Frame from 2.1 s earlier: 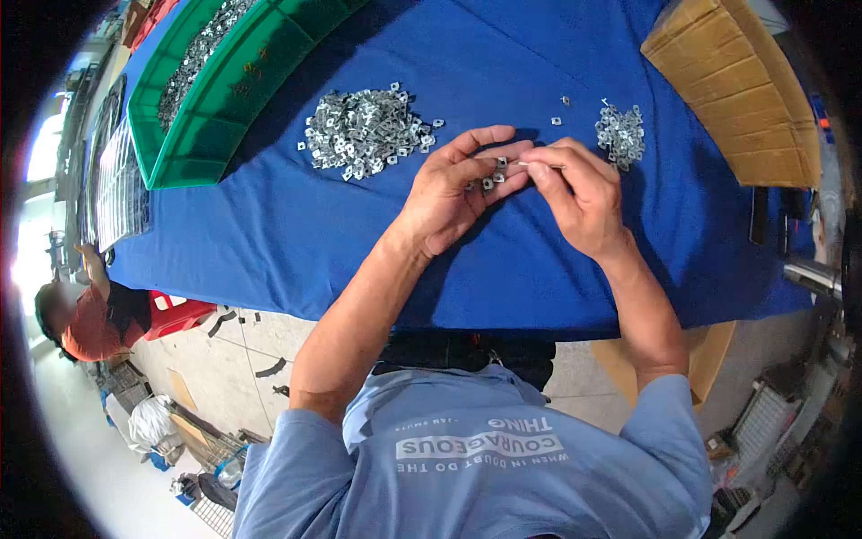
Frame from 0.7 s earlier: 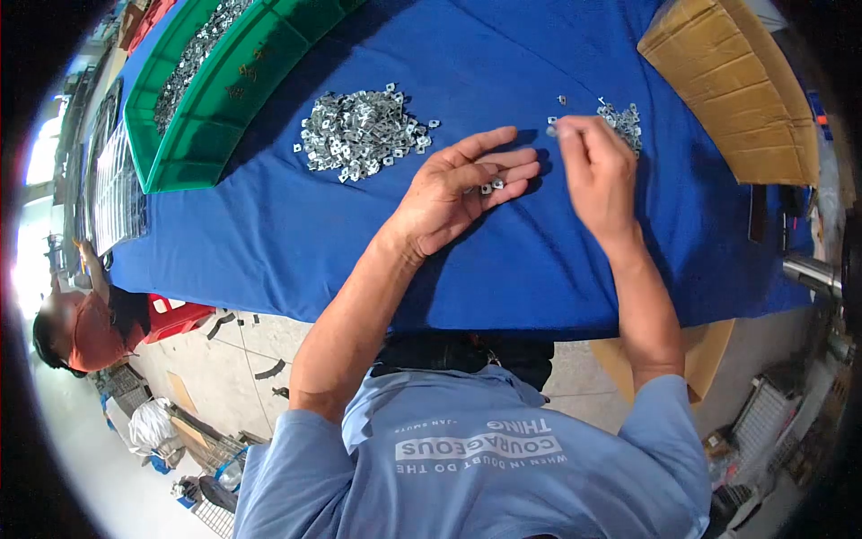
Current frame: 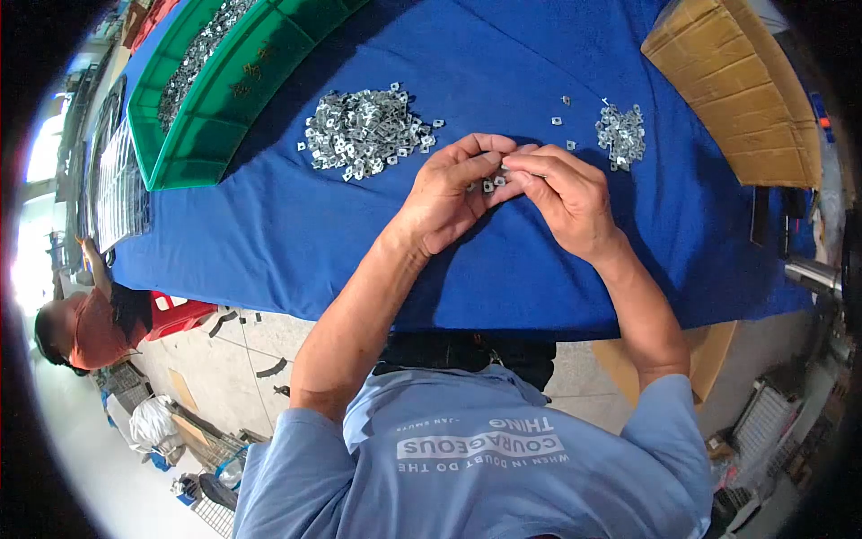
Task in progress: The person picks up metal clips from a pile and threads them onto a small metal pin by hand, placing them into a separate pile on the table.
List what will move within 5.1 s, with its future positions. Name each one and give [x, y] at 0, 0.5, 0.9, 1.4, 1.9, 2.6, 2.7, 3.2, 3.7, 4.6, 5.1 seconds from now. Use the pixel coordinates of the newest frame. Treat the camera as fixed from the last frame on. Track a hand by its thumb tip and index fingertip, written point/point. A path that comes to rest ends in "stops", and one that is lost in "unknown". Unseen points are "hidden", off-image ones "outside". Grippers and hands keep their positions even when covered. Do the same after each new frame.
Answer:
small metal pin: [516, 168] [526, 163] [569, 139] [514, 179] [542, 145] [517, 171] [520, 168] [592, 126] [571, 140] [544, 161] [569, 143]
handful of metal clips: [490, 183] [494, 187] [491, 172] [488, 170] [491, 165] [488, 168] [488, 169] [486, 163] [489, 180] [498, 192] [495, 191]
left hand: [492, 154]/[512, 144] [501, 145]/[522, 148] [494, 179]/[515, 134] [496, 182]/[513, 134] [499, 178]/[516, 134] [498, 183]/[516, 134] [499, 185]/[517, 133] [504, 168]/[519, 134] [497, 131]/[527, 138] [507, 149]/[533, 155] [507, 147]/[531, 153]
right hand: [520, 174]/[513, 162] [530, 167]/[522, 155] [576, 131]/[571, 132] [518, 178]/[515, 171] [545, 147]/[543, 141] [521, 173]/[518, 164] [522, 171]/[517, 165] [593, 122]/[589, 126] [576, 133]/[570, 133] [547, 159]/[539, 154] [576, 137]/[569, 137]

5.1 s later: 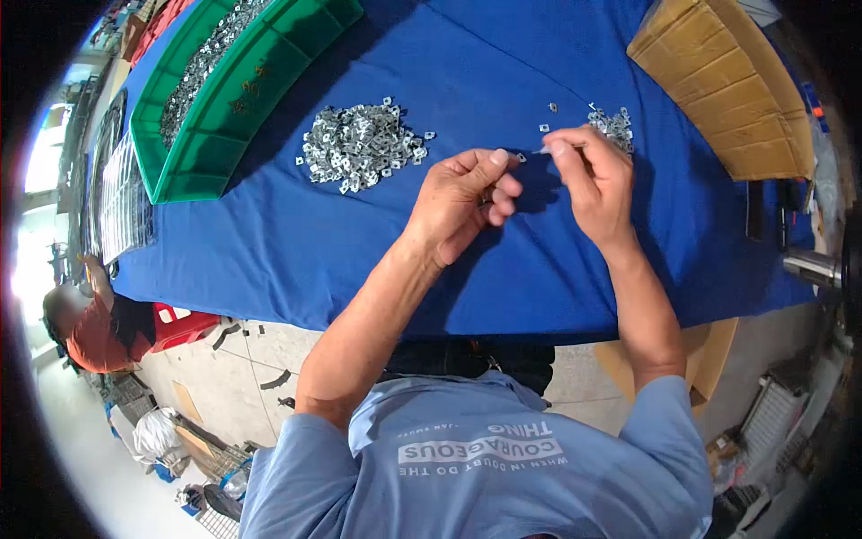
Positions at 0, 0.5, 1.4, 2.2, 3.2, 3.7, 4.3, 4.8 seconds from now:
small metal pin: [554, 148] [528, 163] [528, 165] [521, 148] [521, 160] [536, 163] [526, 161] [565, 147]
handful of metal clips: [485, 198] [481, 198] [482, 198] [449, 171] [495, 184] [494, 184] [496, 190] [473, 171]
left hand: [494, 155]/[518, 160] [490, 153]/[514, 158] [491, 154]/[515, 162] [437, 141]/[455, 133] [495, 159]/[510, 146] [498, 158]/[507, 144] [501, 159]/[515, 151] [513, 161]/[527, 162]
right hand: [560, 142]/[553, 142] [535, 161]/[530, 157] [536, 161]/[529, 159] [533, 148]/[513, 141] [531, 159]/[523, 155] [542, 154]/[532, 156] [536, 158]/[528, 154] [573, 133]/[558, 146]

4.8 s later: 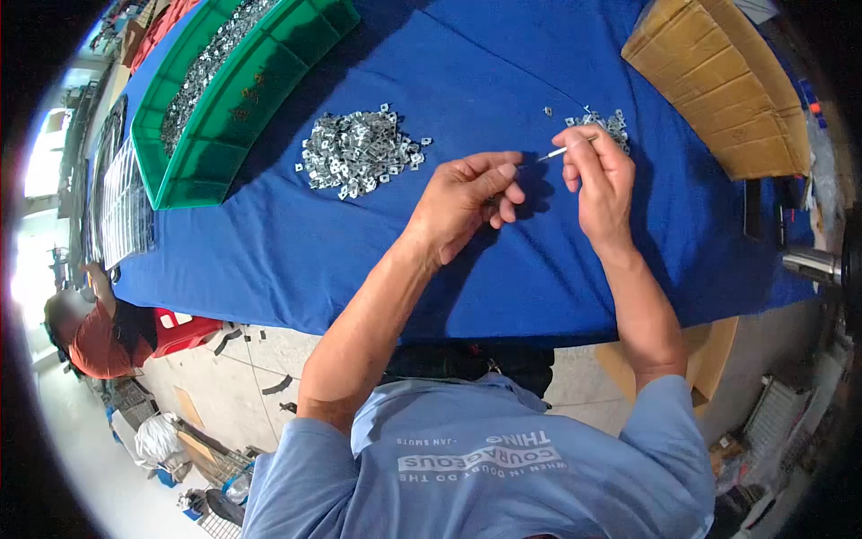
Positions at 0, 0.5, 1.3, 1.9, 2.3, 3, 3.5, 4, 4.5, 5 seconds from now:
small metal pin: [560, 151] [492, 204] [513, 173] [561, 141] [499, 178] [495, 180] [506, 171] [519, 173] [521, 174] [535, 159]
handful of metal clips: [470, 176] [447, 158] [493, 173] hidden hidden [485, 174] [490, 173] [502, 179] [497, 178] hidden
left hand: [509, 165]/[523, 167] [438, 151]/[443, 132] [482, 174]/[490, 151] [482, 168]/[494, 147] [464, 151]/[494, 149] [457, 152]/[489, 141] [481, 174]/[495, 151] [487, 170]/[501, 167] [485, 173]/[496, 167] [488, 162]/[496, 157]
right hand: [568, 136]/[553, 149] [501, 196]/[487, 204] [516, 173]/[510, 166] [563, 134]/[564, 138] [506, 184]/[500, 171] [500, 189]/[497, 178] [511, 172]/[505, 163] [519, 172]/[508, 173] [521, 166]/[509, 166] [543, 148]/[521, 160]

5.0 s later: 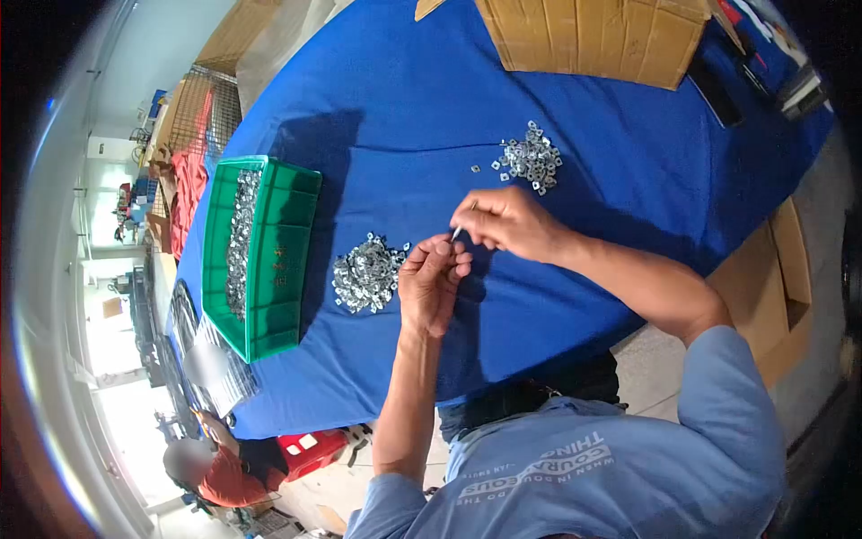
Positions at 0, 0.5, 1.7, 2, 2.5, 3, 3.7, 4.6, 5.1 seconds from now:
small metal pin: [461, 226] [476, 181] [468, 211] [468, 209] [467, 211] [469, 212] [468, 214] [461, 229] [457, 238]
handful of metal clips: hidden hidden hidden [363, 266] [360, 268] [346, 275] [328, 284] [449, 272] [452, 273]
left hand: [439, 245]/[445, 237] [443, 210]/[441, 192] [388, 257]/[374, 243] [382, 250]/[370, 250] [383, 250]/[370, 259] [351, 245]/[344, 274] [311, 259]/[320, 257] [439, 247]/[457, 231] [444, 245]/[462, 234]
right hand: [457, 217]/[455, 231] [486, 158]/[477, 177] [469, 200]/[465, 214] [467, 196]/[465, 213] [466, 198]/[468, 216] [467, 200]/[469, 216] [468, 199]/[467, 215] [461, 224]/[461, 225] [459, 236]/[457, 234]

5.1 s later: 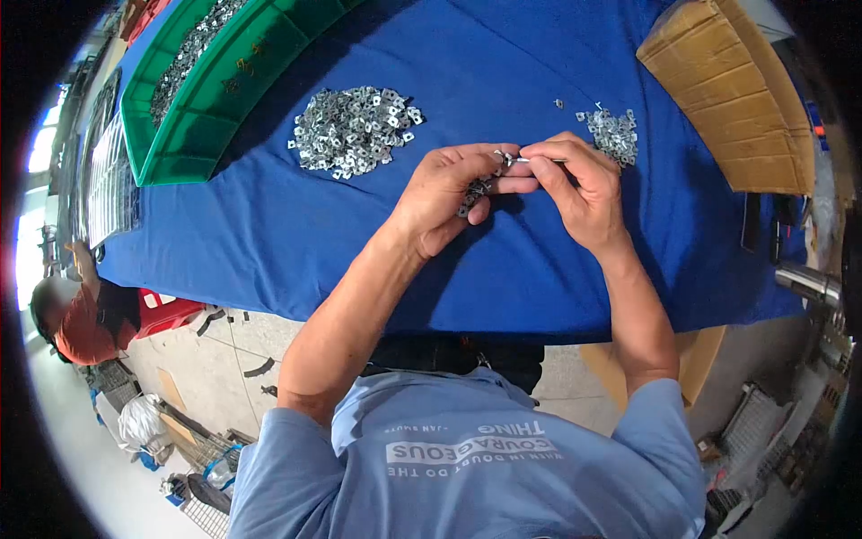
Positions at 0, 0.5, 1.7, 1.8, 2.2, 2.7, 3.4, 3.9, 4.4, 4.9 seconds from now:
small metal pin: [529, 159] [575, 132] [558, 144] [568, 137] [533, 154] [576, 131] [544, 152] [563, 155] [564, 153] [567, 161]
handful of metal clips: [478, 189] [476, 191] [479, 198] [475, 201] [456, 143] [493, 161] [501, 174] stops
left hand: [494, 154]/[516, 155] [494, 157]/[516, 150] [503, 153]/[524, 168] [501, 151]/[521, 166] [450, 113]/[484, 104] [495, 134]/[529, 128] [510, 136]/[532, 135] [507, 130]/[526, 139] [513, 136]/[530, 141] [515, 138]/[537, 145]
right hand: [536, 159]/[531, 154] [575, 127]/[569, 129] [562, 138]/[558, 143] [576, 128]/[573, 132] [541, 140]/[525, 150] [582, 130]/[573, 127] [551, 147]/[555, 149] [553, 154]/[557, 150] [566, 150]/[568, 148] [571, 154]/[573, 152]

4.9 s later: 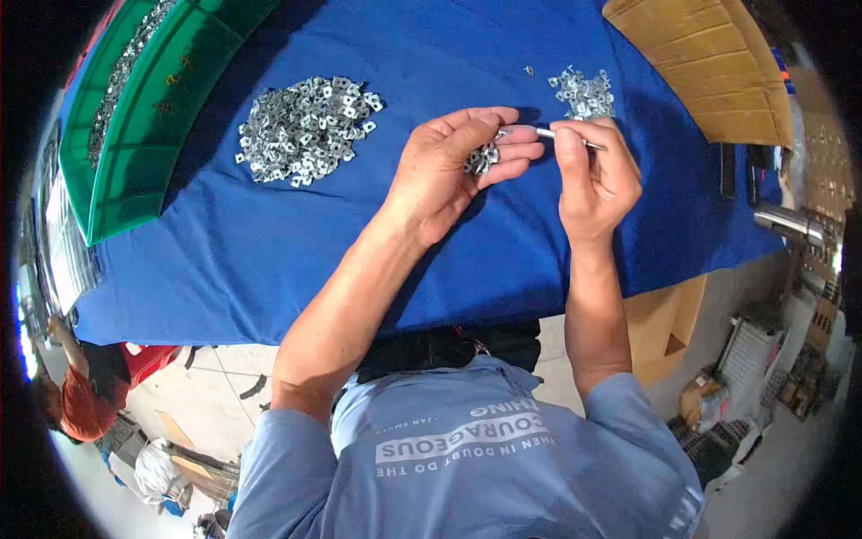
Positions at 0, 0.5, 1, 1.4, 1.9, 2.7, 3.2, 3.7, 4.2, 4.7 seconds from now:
small metal pin: [555, 135] [537, 132] [542, 127] [537, 132] [529, 137] [569, 118] [531, 135] [584, 109] [527, 138] [526, 140]
left hand: [492, 114]/[515, 118] [491, 126]/[514, 114] [493, 130]/[513, 112] [493, 124]/[512, 109] [492, 128]/[514, 112] [488, 124]/[512, 112] [486, 119]/[512, 116] [481, 126]/[510, 104] [480, 138]/[510, 101] [485, 130]/[511, 104]
right hand: [558, 127]/[560, 125] [536, 126]/[540, 126] [539, 121]/[541, 117] [542, 124]/[541, 122] [529, 131]/[529, 129] [574, 113]/[572, 112] [527, 130]/[528, 125] [584, 104]/[581, 105] [524, 134]/[524, 129] [516, 136]/[514, 128]

